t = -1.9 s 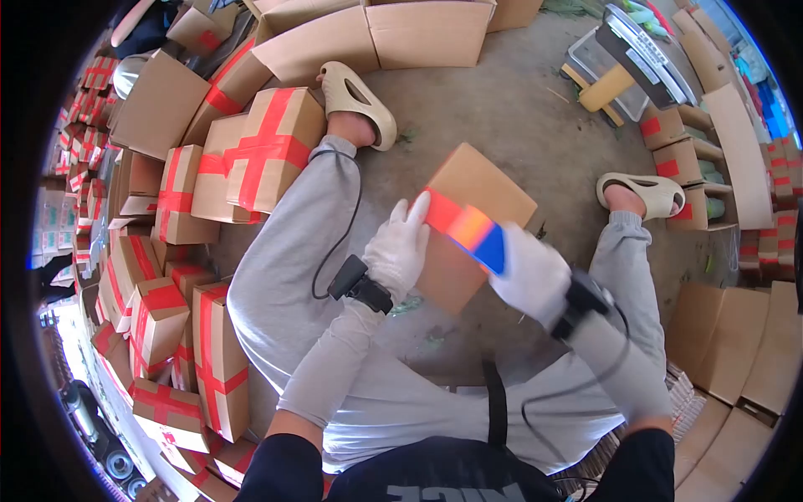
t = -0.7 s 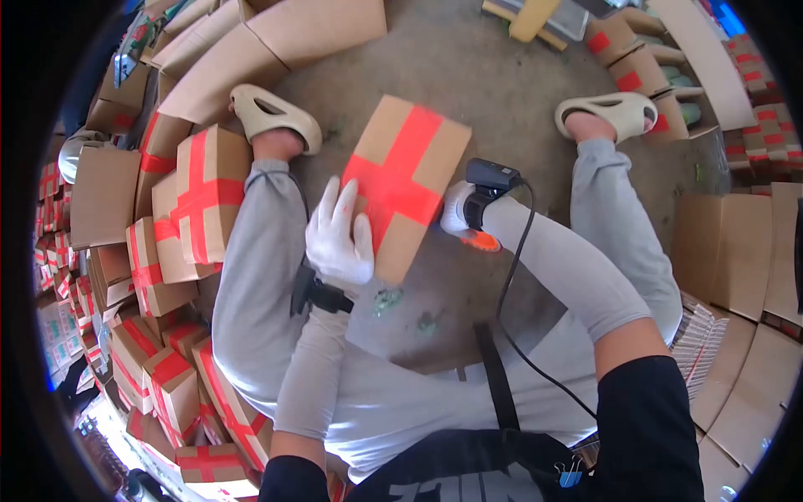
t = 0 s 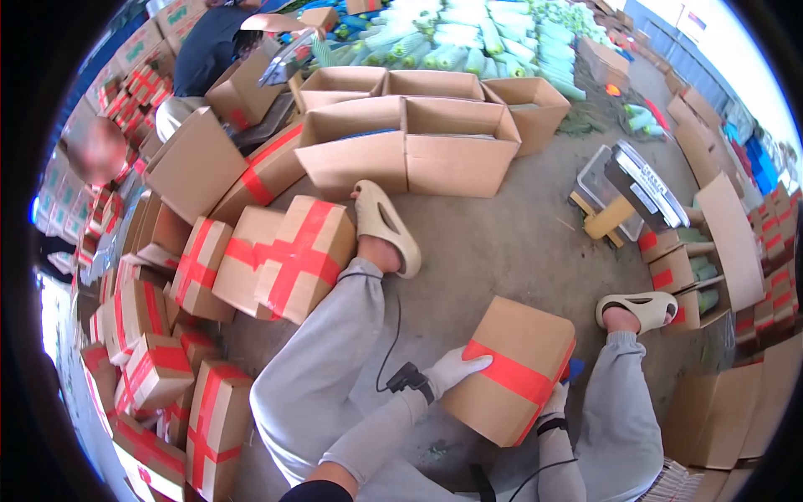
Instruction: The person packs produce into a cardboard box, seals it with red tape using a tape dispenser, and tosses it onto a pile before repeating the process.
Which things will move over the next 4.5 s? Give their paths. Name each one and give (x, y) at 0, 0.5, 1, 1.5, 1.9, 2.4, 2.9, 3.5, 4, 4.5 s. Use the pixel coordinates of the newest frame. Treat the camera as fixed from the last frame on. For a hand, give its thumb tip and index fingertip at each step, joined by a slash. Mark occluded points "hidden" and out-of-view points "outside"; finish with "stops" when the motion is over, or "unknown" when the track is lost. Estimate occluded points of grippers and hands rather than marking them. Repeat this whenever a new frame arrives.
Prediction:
orange and blue tape dispenser: (572, 369) (395, 278) (641, 369) (602, 417) (551, 419) (590, 348) (514, 398) (507, 397) (519, 404) (514, 400)
cardboard box with red tape: (511, 370) (108, 388) stops
cardboard box with red tape: (460, 147) (460, 147) (476, 172) (522, 412) (516, 406) (517, 394) (494, 394) (473, 395) (473, 395) (502, 399)
left hand: (483, 358)/(483, 347) (433, 245)/(416, 213) (497, 208)/(488, 202) (476, 402)/(479, 404) (482, 417)/(467, 399) (494, 383)/(486, 355) (465, 380)/(464, 350) (469, 375)/(499, 371) (413, 334)/(418, 336) (485, 360)/(478, 324)
right hand: (550, 368)/(554, 359) (423, 426)/(475, 262) (640, 386)/(652, 348) (598, 435)/(616, 392) (550, 432)/(568, 405) (595, 374)/(607, 320) (511, 415)/(529, 387) (504, 413)/(518, 381) (517, 425)/(533, 394) (526, 419)/(533, 392)

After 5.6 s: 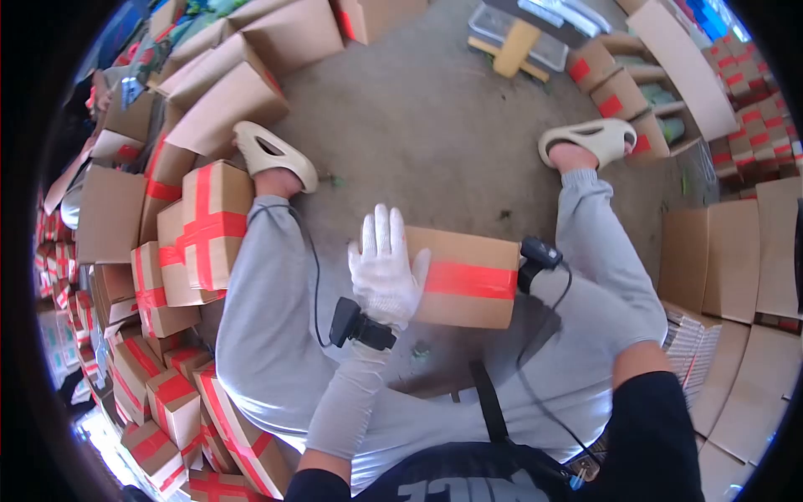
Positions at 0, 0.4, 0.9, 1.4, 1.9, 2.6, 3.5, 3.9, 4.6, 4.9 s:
orange and blue tape dispenser: (520, 278) (538, 277) (503, 328) (431, 243) (519, 295) (429, 248) (275, 390) outside (218, 441) (221, 447)
cardboard box with red tape: (457, 277) (448, 275) (443, 296) (386, 248) (447, 257) (384, 223) (418, 249) hidden outside outside
left hand: (420, 252)/(390, 210) (391, 304)/(368, 288) (459, 285)/(473, 281) (322, 206)/(321, 195) (412, 243)/(403, 230) (334, 233)/(326, 211) (363, 211)/(379, 214) (126, 304)/(145, 278) (223, 464)/(208, 469) (275, 483)/(259, 494)
right hand: (519, 281)/(520, 264) (524, 283)/(550, 264) (502, 347)/(525, 315) (438, 264)/(454, 239) (508, 299)/(526, 271) (449, 270)/(453, 251) (463, 259)/(462, 242) unknown

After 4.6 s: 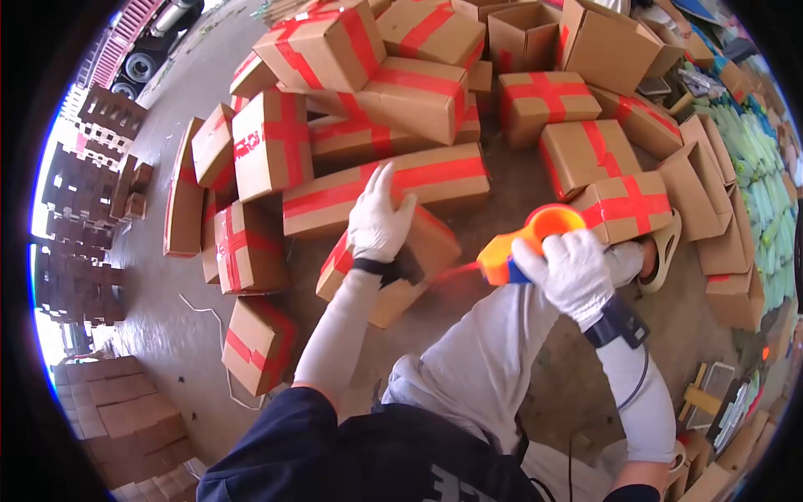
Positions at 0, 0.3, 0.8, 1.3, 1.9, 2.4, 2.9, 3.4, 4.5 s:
orange and blue tape dispenser: (527, 247) (514, 247) (352, 279) (431, 208) (398, 187) (523, 280) (541, 251) (557, 219) (592, 249)
cardboard box with red tape: (391, 261) (348, 259) (264, 283) (360, 248) (415, 247) (488, 297) (542, 267) (539, 281) (544, 282)
left hand: (411, 196)/(392, 164) (380, 268)/(358, 242) (331, 298)/(322, 283) (381, 259)/(368, 242) (414, 221)/(402, 211) (474, 292)/(485, 281) (485, 318)/(506, 304) (489, 307)/(500, 286) (445, 262)/(448, 267)
right hand: (544, 256)/(522, 237) (536, 258)/(508, 241) (359, 289)/(343, 281) (432, 195)/(431, 197) (415, 184)/(395, 181) (533, 265)/(519, 259) (549, 236)/(547, 235) (573, 204)/(562, 195) (611, 262)/(610, 246)

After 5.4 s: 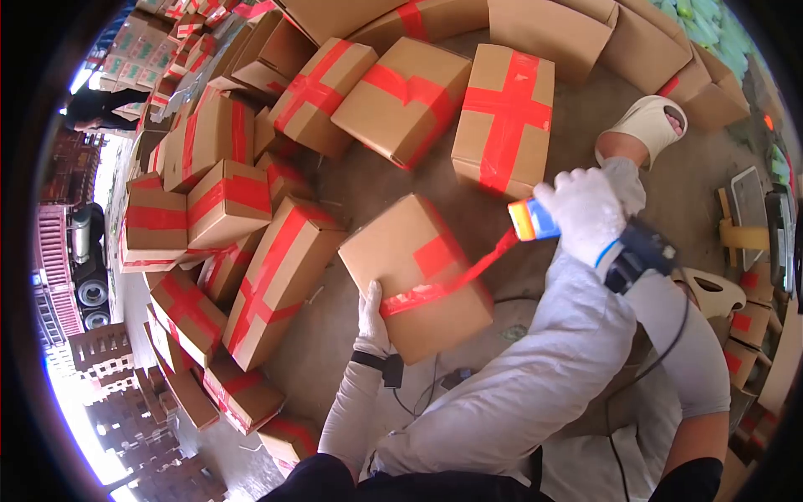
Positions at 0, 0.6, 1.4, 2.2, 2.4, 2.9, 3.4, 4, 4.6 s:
orange and blue tape dispenser: (534, 218) (509, 236) (405, 303) (365, 284) (415, 276) (337, 304) (335, 259) (464, 293) (335, 258)
cardboard box with red tape: (417, 277) (413, 280) (356, 312) (375, 289) (379, 291) (360, 295) (380, 267) (387, 262) (369, 262)
left hand: (374, 283)/(381, 271) (365, 289)/(371, 278) (329, 329)/(332, 309) (404, 327)/(348, 281) (404, 328)/(336, 287) (332, 338)/(309, 286) (351, 316)/(322, 287) (348, 270)/(327, 246) (319, 266)/(323, 248)
right hand: (562, 214)/(550, 195) (532, 235)/(522, 221) (421, 304)/(405, 286) (401, 288)/(395, 260) (448, 282)/(437, 254) (376, 309)/(367, 282) (363, 273)/(368, 251) (472, 313)/(482, 286) (367, 271)/(366, 258)

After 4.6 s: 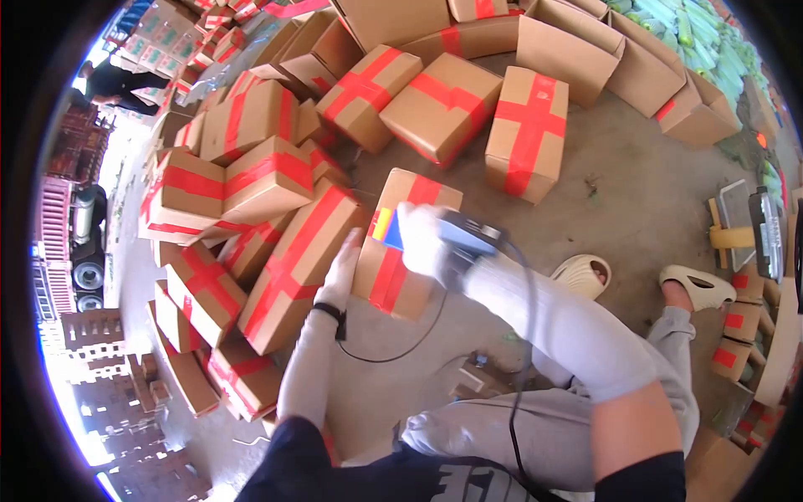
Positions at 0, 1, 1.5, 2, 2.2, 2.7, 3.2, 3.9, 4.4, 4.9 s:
orange and blue tape dispenser: (390, 227) (410, 228) (465, 259) (455, 277) (461, 275) hidden (741, 440) (714, 369) (731, 439) (712, 458)
cardboard box with red tape: (405, 245) (399, 221) (404, 226) (403, 224) (399, 226) (386, 188) stops
cardboard box with red tape: (568, 50) (568, 50) (568, 50) (568, 50) (568, 50) (568, 50) (568, 50) (609, 70) (691, 313) (689, 317)
left hand: (363, 241)/(363, 228) (361, 242)/(349, 216) (389, 245)/(370, 195) (387, 241)/(372, 192) (384, 239)/(365, 196) unknown
right hand: (419, 239)/(418, 230) (427, 242)/(431, 219) (479, 273)/(479, 255) (446, 274)/(449, 266) (463, 278)/(453, 258) unknown

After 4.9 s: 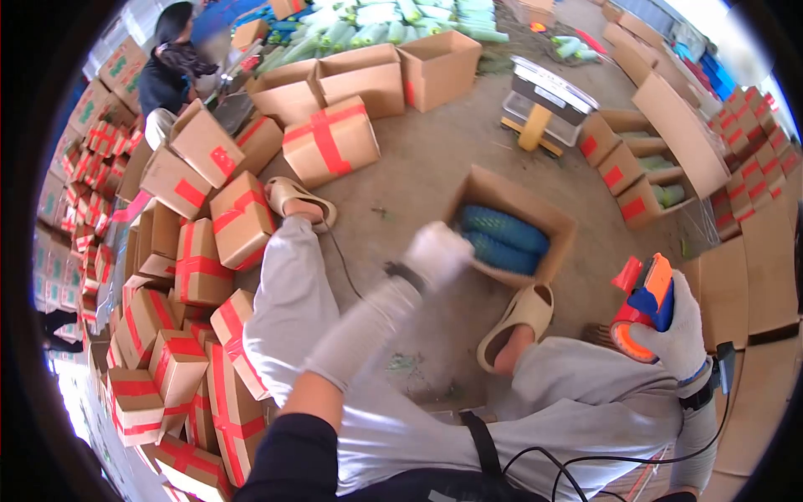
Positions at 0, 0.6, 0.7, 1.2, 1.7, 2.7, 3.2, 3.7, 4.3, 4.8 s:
orange and blue tape dispenser: (645, 307) (542, 283) (521, 286) (491, 298) (434, 294) (431, 288) (433, 290) (427, 287) (477, 301) (531, 330)
cardboard box with red tape: (508, 230) (415, 306) (415, 306) (417, 309) (422, 297) (410, 299) (410, 299) (439, 295) (418, 298) (477, 284)
left hand: (459, 256)/(449, 258) (365, 327)/(354, 322) (345, 294)/(339, 300) (405, 360)/(397, 341) (352, 277)/(358, 268) (381, 280)/(410, 288) (333, 279)/(346, 283) (391, 266)/(376, 240) (365, 292)/(363, 287) (405, 305)/(385, 291)
right hand: (635, 325)/(655, 278) (536, 302)/(551, 255) (511, 311)/(522, 265) (484, 315)/(500, 276) (440, 304)/(432, 265) (432, 302)/(432, 270) (439, 305)/(437, 274) (442, 301)/(441, 276) (500, 307)/(500, 302) (514, 342)/(544, 316)

